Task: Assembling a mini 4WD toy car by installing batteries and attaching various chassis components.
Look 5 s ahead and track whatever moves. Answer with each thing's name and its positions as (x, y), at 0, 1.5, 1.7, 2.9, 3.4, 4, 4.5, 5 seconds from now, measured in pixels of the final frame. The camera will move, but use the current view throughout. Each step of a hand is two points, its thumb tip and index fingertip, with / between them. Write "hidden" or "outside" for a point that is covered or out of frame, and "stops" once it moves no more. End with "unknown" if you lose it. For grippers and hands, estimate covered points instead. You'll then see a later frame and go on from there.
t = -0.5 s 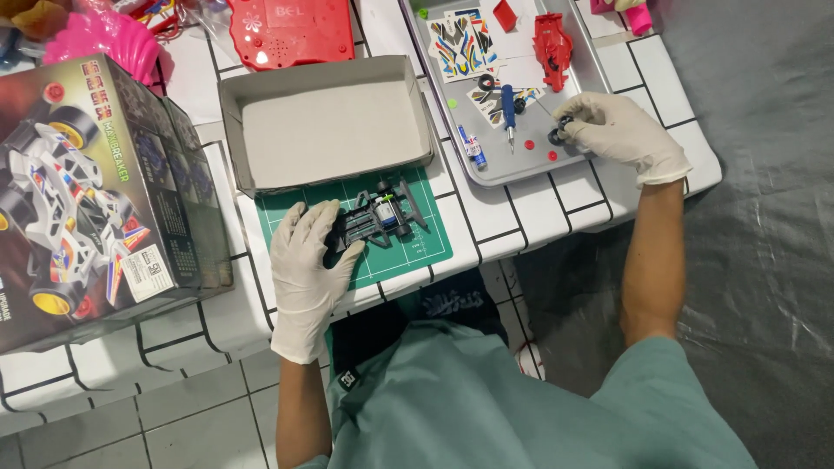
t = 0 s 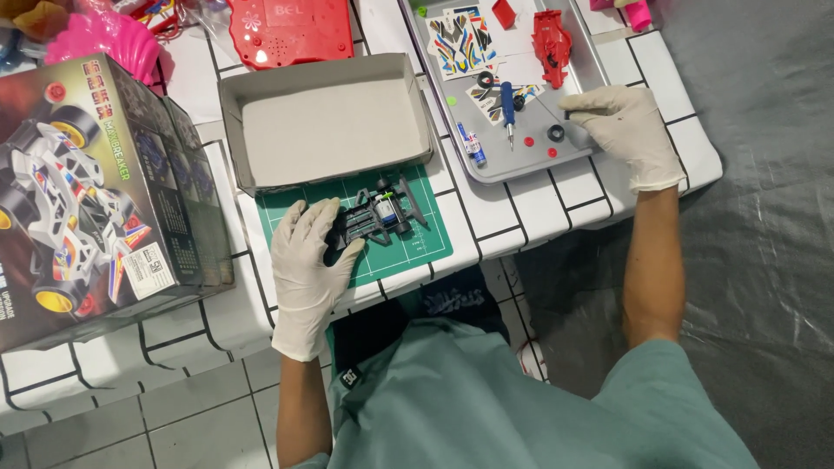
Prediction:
small black wheel: (556, 133) (556, 132) (556, 132) (558, 132) (576, 97) (590, 101) (585, 106) hidden
right hand: (570, 117)/(562, 102) (555, 140)/(551, 120) (555, 139)/(550, 120) (551, 146)/(549, 124) (561, 102)/(552, 83) (569, 91)/(574, 84) (570, 109)/(565, 81) (545, 109)/(538, 107)

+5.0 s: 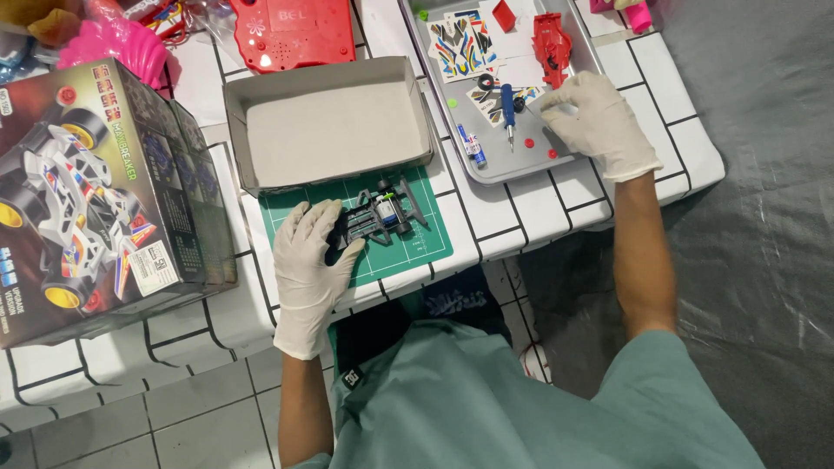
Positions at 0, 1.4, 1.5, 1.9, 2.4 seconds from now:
right hand: (543, 111)/(537, 109) (494, 74)/(475, 63) (494, 75)/(477, 62) (488, 77)/(477, 67) (489, 79)/(480, 68)

